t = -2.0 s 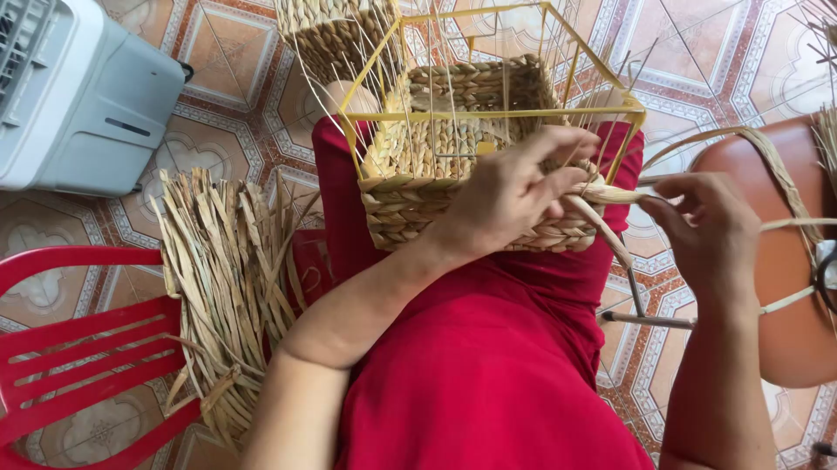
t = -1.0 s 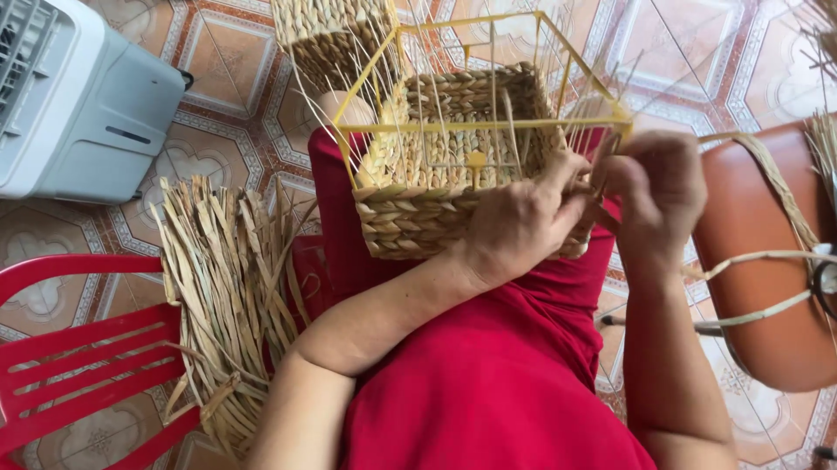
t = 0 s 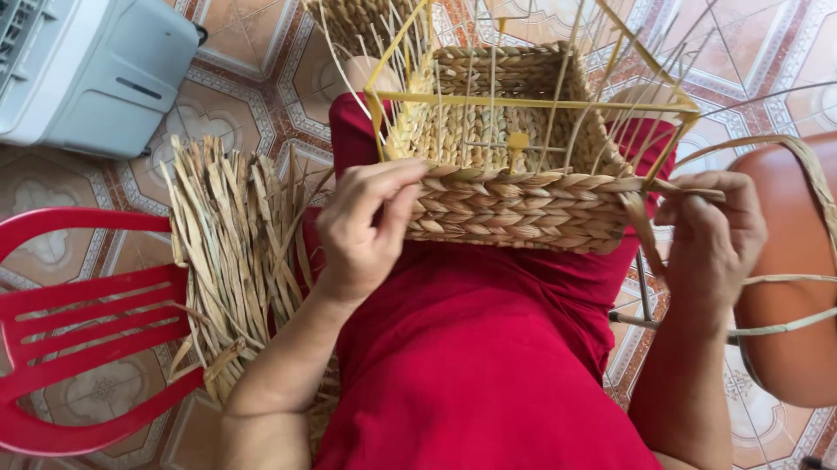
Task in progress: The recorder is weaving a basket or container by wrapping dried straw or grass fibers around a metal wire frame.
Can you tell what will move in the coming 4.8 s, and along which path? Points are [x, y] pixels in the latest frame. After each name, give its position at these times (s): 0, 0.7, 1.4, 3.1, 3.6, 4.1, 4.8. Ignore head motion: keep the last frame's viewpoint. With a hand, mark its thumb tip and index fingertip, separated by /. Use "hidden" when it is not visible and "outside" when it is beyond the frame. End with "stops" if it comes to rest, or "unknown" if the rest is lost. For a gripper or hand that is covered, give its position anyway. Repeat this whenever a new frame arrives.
woven basket with yellow wire frame: [510, 144] [489, 162] [476, 169] [464, 180] [471, 153] [505, 131] [501, 138]
long dried straw strand: hidden hidden hidden hidden [552, 274] [744, 70] [804, 247]
left hand: [418, 184]/[416, 173] [411, 255]/[390, 176] [450, 217]/[472, 201] unknown
right hand: [702, 199]/[698, 197] [554, 269]/[563, 253] [545, 257]/[553, 249] [560, 271]/[555, 267] [619, 305]/[619, 281] [766, 224]/[783, 206] [647, 184]/[641, 174]

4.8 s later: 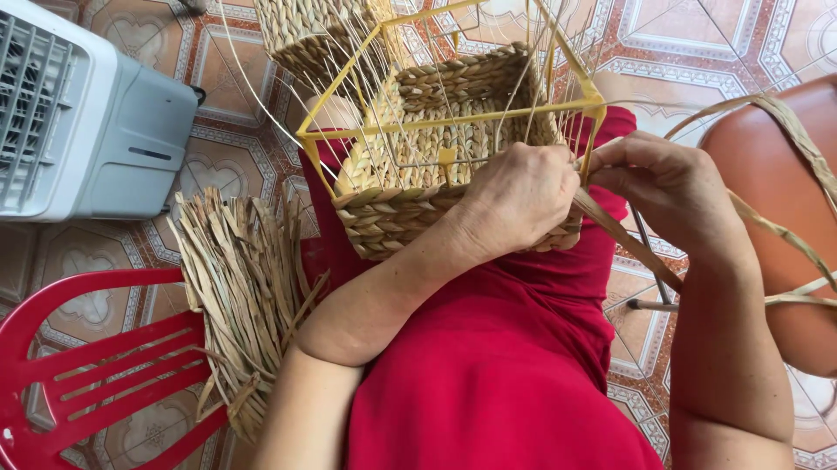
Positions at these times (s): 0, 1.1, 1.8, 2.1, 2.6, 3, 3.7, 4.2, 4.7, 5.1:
woven basket with yellow wire frame: [451, 150] [406, 131] [464, 155] [456, 151] [433, 153] [431, 152] [421, 152] [425, 152] [428, 154] [437, 152]
long dried straw strand: [758, 219] [651, 156] [442, 279] [428, 281] [412, 284] [421, 279] [418, 285] [431, 127] [395, 122] [418, 164]
left hand: [572, 166]/[559, 180] [528, 89]/[518, 117] [318, 172]/[319, 170] [329, 169]/[318, 154] [320, 165]/[315, 160] [320, 153]/[319, 150] [321, 166]/[322, 158] [348, 167]/[353, 162] [336, 145]/[340, 145] [359, 162]/[368, 151]
right hand: [599, 174]/[591, 165] [629, 168]/[623, 165] [621, 160]/[613, 142] [607, 161]/[616, 139] [385, 167]/[367, 154] [346, 143]/[342, 152] [387, 213]/[365, 176] [386, 145]/[381, 141] [359, 136]/[359, 145] [402, 171]/[400, 132]

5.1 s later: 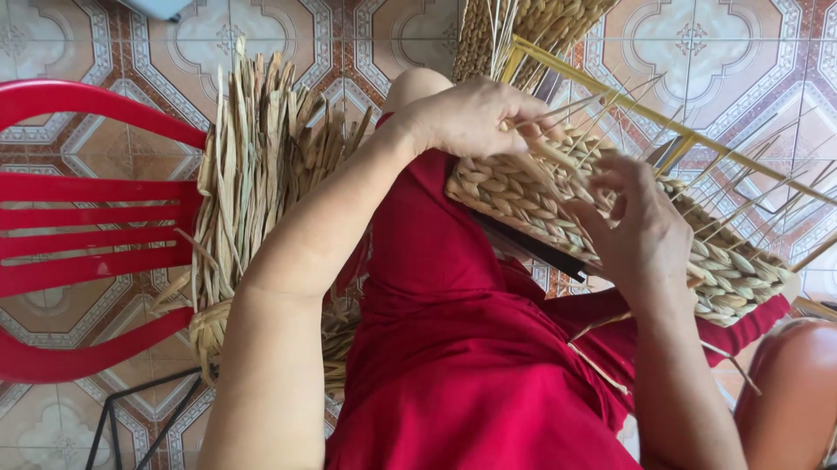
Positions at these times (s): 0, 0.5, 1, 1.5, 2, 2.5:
long dried straw strand: [588, 196] [591, 190] [634, 210] [579, 195] [600, 244] [567, 224]
left hand: [524, 145]/[541, 141] [534, 112]/[533, 99] [553, 154]/[545, 151] [537, 125]/[533, 122] [555, 135]/[553, 136] [566, 130]/[559, 115]
right hand: [583, 200]/[614, 162] [568, 220]/[582, 211] [703, 207]/[716, 190] [604, 144]/[596, 143] [617, 219]/[629, 218] [551, 235]/[560, 226]

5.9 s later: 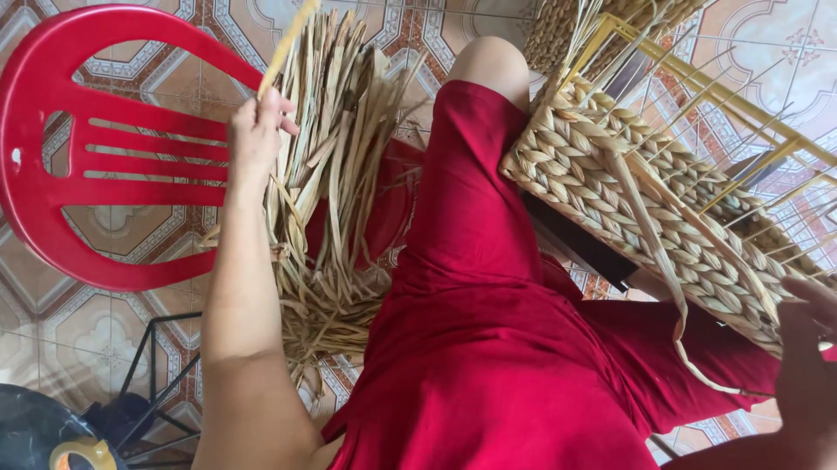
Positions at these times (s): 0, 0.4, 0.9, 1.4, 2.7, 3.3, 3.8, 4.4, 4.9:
woven basket with yellow wire frame: [680, 196] [703, 205] [703, 205] [719, 205] [712, 196] [701, 196] [706, 191] [702, 193] [699, 196]
long dried straw strand: [660, 255] [660, 255] [660, 255] [742, 262] [749, 196] [760, 205] [746, 239] [779, 223] [792, 262]
dried straw strand with dark tip: [288, 46] [604, 100] [653, 310] [750, 363] [726, 197] outside [733, 220] [734, 239] [827, 187]
left hand: [271, 90]/[287, 106] [463, 150]/[461, 158] [584, 226]/[587, 201] [651, 140]/[657, 126] [653, 161]/[653, 151] [640, 137]/[635, 133] [661, 128]/[661, 133] [664, 148]/[672, 141] [663, 154]/[649, 143]
right hand: [793, 317]/[792, 306] [686, 264]/[700, 204] outside [817, 266]/[832, 247] [746, 209]/[752, 198] [732, 161]/[730, 157] [728, 227]/[746, 223] [753, 272]/[748, 240] [815, 294]/[816, 265]

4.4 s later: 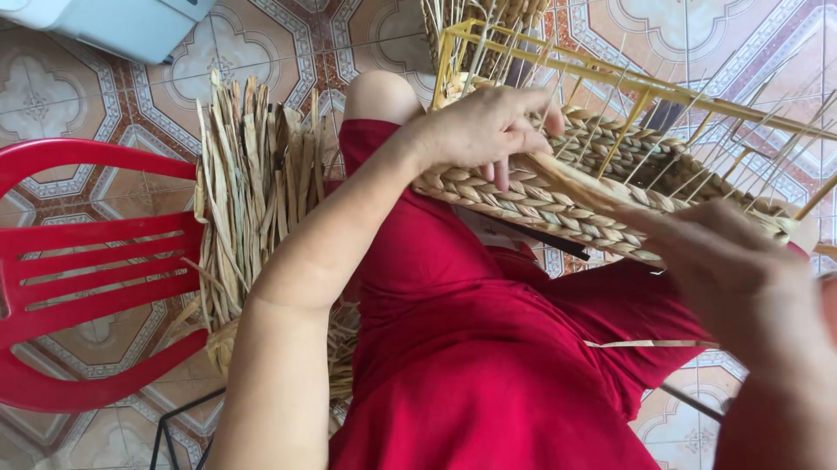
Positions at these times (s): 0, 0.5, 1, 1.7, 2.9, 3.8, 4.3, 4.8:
long dried straw strand: [615, 202] [666, 223] [587, 206] [627, 256] [636, 151] [646, 183] [689, 209] [674, 254]
dried straw strand with dark tip: [628, 209] [695, 138] [712, 76] [661, 198] [803, 105] [801, 116] [764, 192] [724, 177]
left hand: [546, 141]/[554, 131] [559, 141]/[543, 134] [555, 136]/[561, 124] [565, 135]/[568, 138] [587, 153]/[576, 150] [591, 139]/[591, 140] [602, 136]/[592, 125] [616, 166]/[603, 158]
right hand: [651, 236]/[633, 210] [713, 242]/[700, 217] [634, 136]/[620, 135] [665, 218]/[684, 214] [636, 174]/[636, 160] [657, 195]/[678, 193] [609, 269]/[619, 239] [811, 304]/outside

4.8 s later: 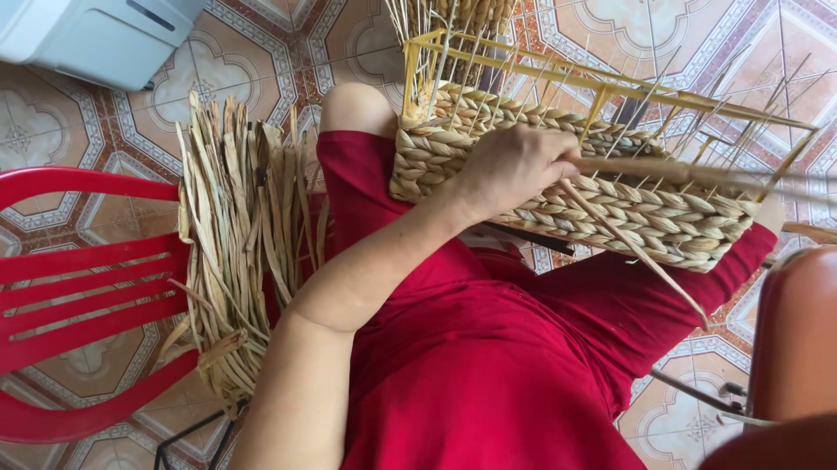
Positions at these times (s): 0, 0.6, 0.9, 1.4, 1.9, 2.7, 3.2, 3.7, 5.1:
long dried straw strand: [634, 248] [654, 300] [611, 228] [609, 221] [626, 234] [626, 234] [626, 234] [626, 234] [661, 243]
dried straw strand with dark tip: [680, 172] [692, 107] [710, 113] [723, 106] [733, 106] [560, 65] [607, 135] [647, 182] [738, 105]
left hand: [580, 170]/[566, 163] [556, 157]/[543, 155] [568, 153]/[561, 160] [567, 155]/[568, 156] [618, 88]/[634, 78] [562, 162]/[577, 142] [554, 133]/[534, 129] [491, 107]/[492, 98] [589, 158]/[582, 155]
right hand: [777, 287]/[804, 284] [585, 147]/[580, 137] [596, 142]/[606, 101] [599, 147]/[599, 126] [595, 145]/[589, 150] [597, 151]/[588, 146] [614, 189]/[602, 175] [673, 230]/[662, 222] [766, 167]/[705, 169]

